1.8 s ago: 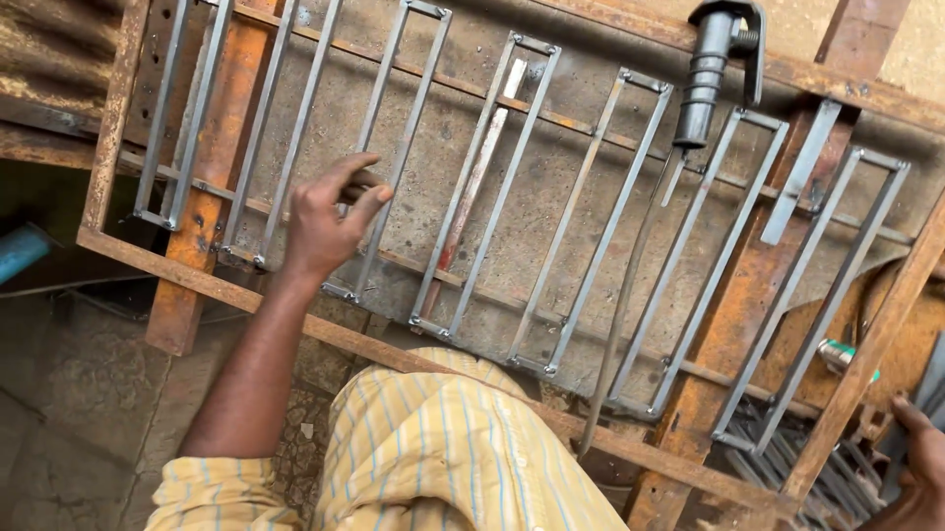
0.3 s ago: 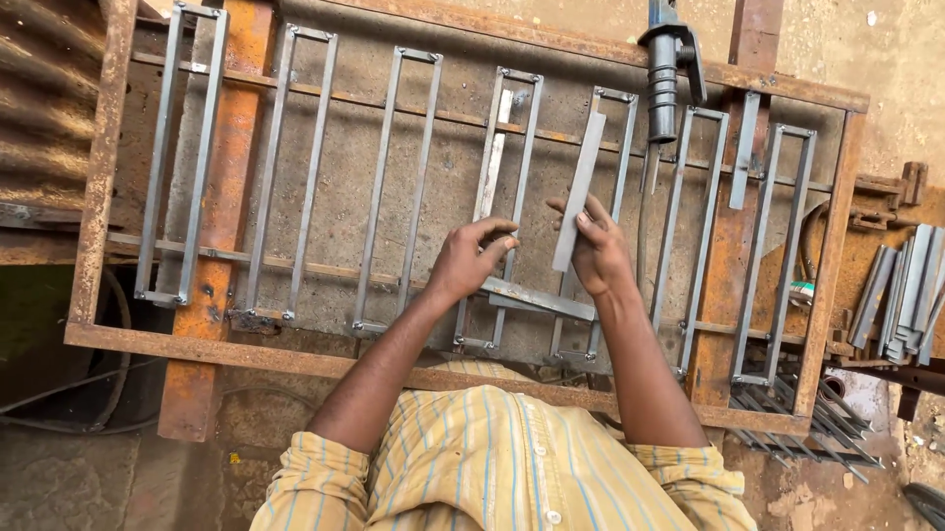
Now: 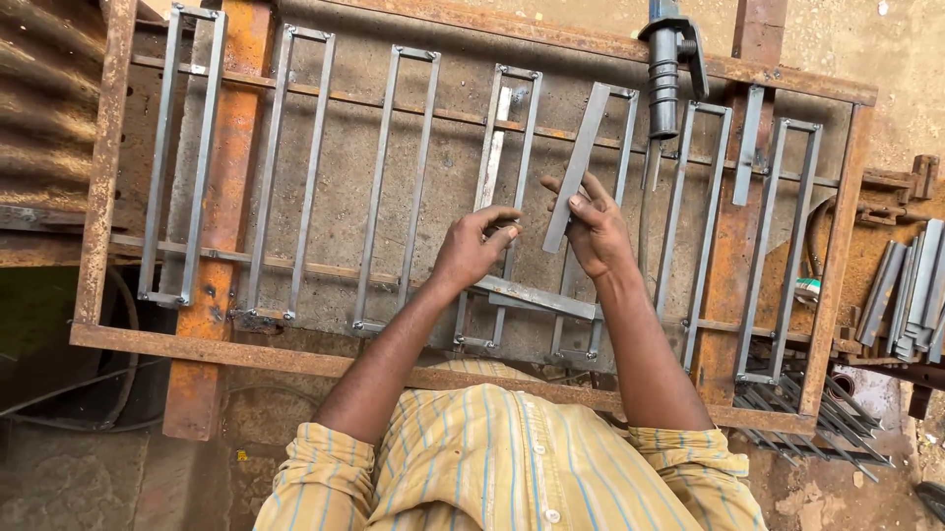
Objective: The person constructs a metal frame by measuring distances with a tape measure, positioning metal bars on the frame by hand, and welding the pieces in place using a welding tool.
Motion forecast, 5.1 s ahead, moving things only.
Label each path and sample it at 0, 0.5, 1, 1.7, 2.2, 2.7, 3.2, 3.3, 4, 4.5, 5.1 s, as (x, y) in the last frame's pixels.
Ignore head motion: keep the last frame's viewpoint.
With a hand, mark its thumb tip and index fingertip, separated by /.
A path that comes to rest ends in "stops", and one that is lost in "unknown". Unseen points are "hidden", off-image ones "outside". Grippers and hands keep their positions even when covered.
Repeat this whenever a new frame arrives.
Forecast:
black and blue welding electrode holder: (666, 62) (666, 62) (666, 62) (666, 62) (660, 51) (735, 33) (753, 76) (757, 56) stops
white and green tape measure: (808, 291) (808, 291) (808, 291) (808, 291) (808, 291) (808, 291) (808, 291) (808, 291) (808, 291) (923, 235) (590, 107)
short flat steel bar: (576, 168) (555, 124) (556, 110) (559, 121) (561, 114) (558, 120) (550, 120) (545, 122) (548, 114) stops
left hand: (516, 234)/(516, 217) (543, 197)/(534, 187) (552, 165)/(555, 158) (551, 179)/(547, 160) (548, 170)/(547, 157) (547, 175)/(545, 160) (539, 178)/(535, 159) (539, 182)/(537, 165) (538, 178)/(529, 158) (544, 179)/(532, 156) (542, 173)/(536, 153)
right hand: (571, 198)/(570, 167) (561, 145)/(558, 120) (576, 123)/(568, 95) (902, 213)/(933, 200) (648, 106)/(691, 61) (746, 84)/(762, 31) (747, 125)/(792, 84) (815, 144)/(849, 121) (845, 290)/(827, 267) (925, 239)/(924, 225) (593, 122)/(585, 100)

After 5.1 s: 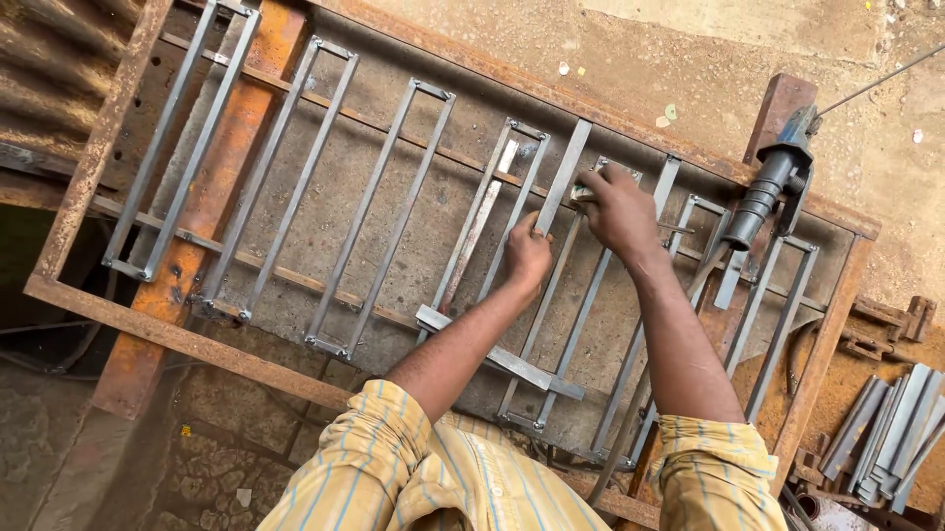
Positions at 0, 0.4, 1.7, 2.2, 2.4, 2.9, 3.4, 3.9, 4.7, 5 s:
white and green tape measure: (589, 192) (650, 157) (619, 102) (606, 164) (615, 180) (668, 186) (658, 175) (649, 225) (647, 273) (613, 298)
right hand: (593, 203)/(590, 181) (658, 108)/(642, 118) (582, 95)/(569, 95) (604, 162)/(600, 144) (618, 193)/(610, 176) (673, 196)/(655, 177) (664, 186)/(643, 167) (646, 232)/(629, 216) (635, 270)/(641, 230) (687, 227)/(704, 208)

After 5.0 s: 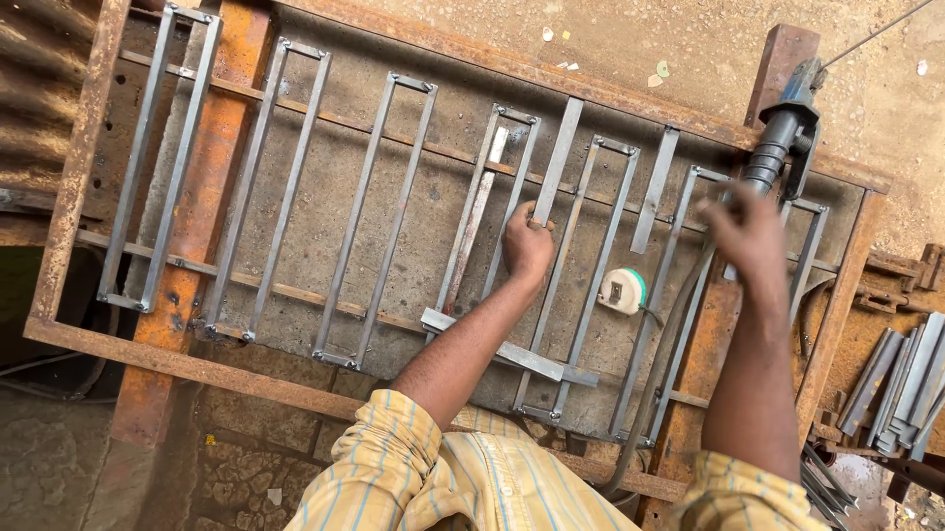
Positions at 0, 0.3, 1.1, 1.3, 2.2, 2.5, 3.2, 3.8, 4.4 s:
black and blue welding electrode holder: (781, 136) (780, 133) (921, 200) (834, 222) (623, 225) (623, 226) (626, 225) (692, 344) (623, 351)
right hand: (694, 221)/(710, 199) (738, 165)/(790, 156) outside/(927, 156) (831, 211)/(811, 204) (598, 257)/(640, 222) (597, 255)/(632, 222) (601, 252)/(636, 216) (719, 325)/(677, 308) (647, 320)/(609, 312)

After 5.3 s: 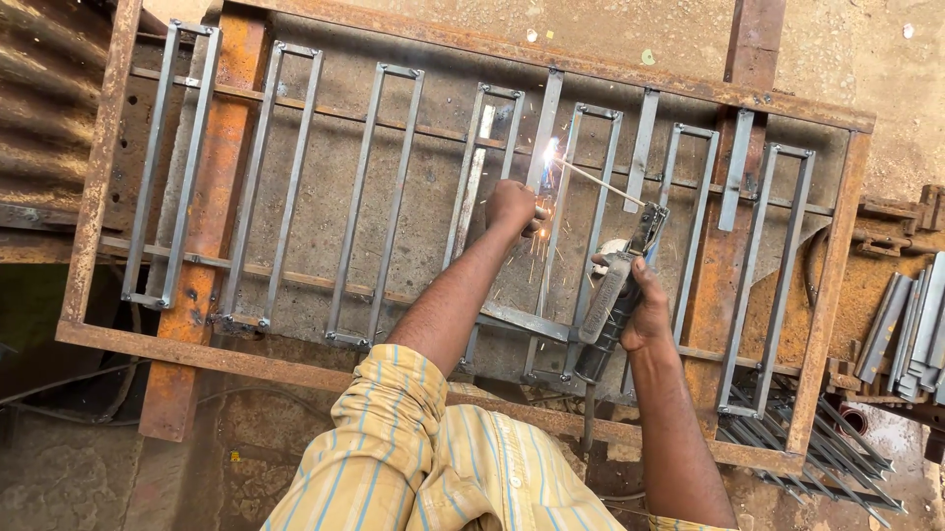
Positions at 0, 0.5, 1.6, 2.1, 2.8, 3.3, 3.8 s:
black and blue welding electrode holder: (620, 292) (634, 316) (925, 76) (705, 60) (684, 88) stops
white and green tape measure: (610, 255) (610, 255) (610, 255) (610, 255) (620, 255) (652, 221) (662, 322)
short flat steel bar: (502, 314) (502, 314) (508, 316) (509, 320) (522, 318) (415, 219) (399, 159)
left hand: (530, 190)/(536, 199) (530, 189)/(534, 198) (462, 310)/(467, 289) (455, 312)/(464, 293) (438, 338)/(444, 329) (387, 305)/(395, 254) (384, 220)/(390, 184)
right hand: (638, 261)/(603, 259) (666, 296)/(626, 274) outside (715, 98)/(741, 27) (639, 252)/(625, 228) (646, 246)/(656, 200) (672, 331)/(667, 296)

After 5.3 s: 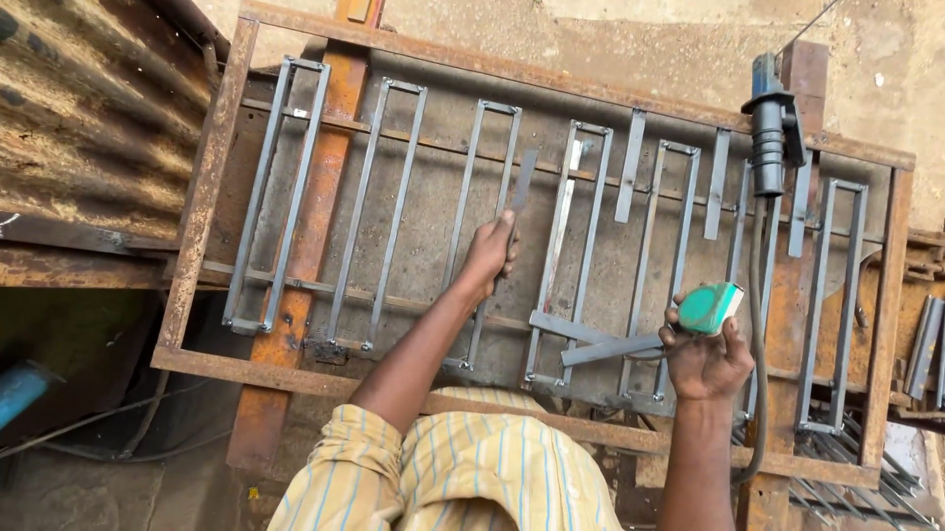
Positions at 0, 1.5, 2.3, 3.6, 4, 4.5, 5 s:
white and green tape measure: (709, 308) (618, 177) (689, 170) (585, 134) (586, 136) (584, 133) (592, 169)
short flat steel bar: (518, 199) (528, 159) (530, 156) stops
left hand: (512, 219)/(522, 238) (519, 213)/(515, 199) stops
right hand: (733, 324)/(709, 294) (603, 181)/(615, 156) (688, 184)/(665, 166) (591, 146)/(577, 140) (592, 148)/(578, 140) (589, 146)/(577, 139) (587, 178)/(578, 173)

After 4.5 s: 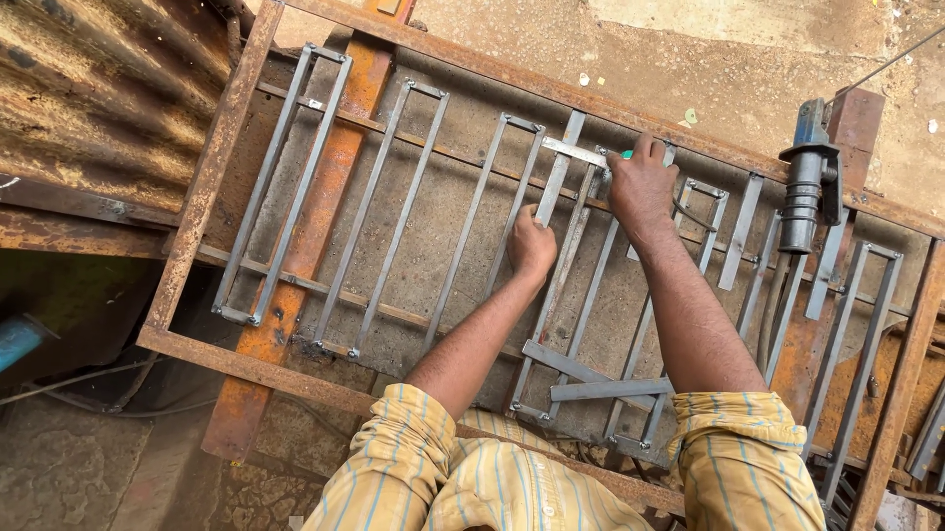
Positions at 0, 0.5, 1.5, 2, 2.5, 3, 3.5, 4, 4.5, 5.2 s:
black and blue welding electrode holder: (806, 177) (806, 177) (806, 177) (806, 177) (806, 177) (806, 177) (806, 177) (806, 164) (808, 138) (638, 222)
white and green tape measure: (623, 161) (624, 202) (606, 218) (605, 216) (633, 160) (622, 153) (595, 226) stops
right hand: (626, 174)/(614, 163) (617, 210)/(609, 201) (609, 235)/(593, 219) (610, 233)/(593, 218) (632, 177)/(620, 164) (628, 167)/(613, 156) (621, 185)/(622, 158) (779, 197)/(845, 177) (793, 144)/(814, 118) (621, 251)/(650, 193)

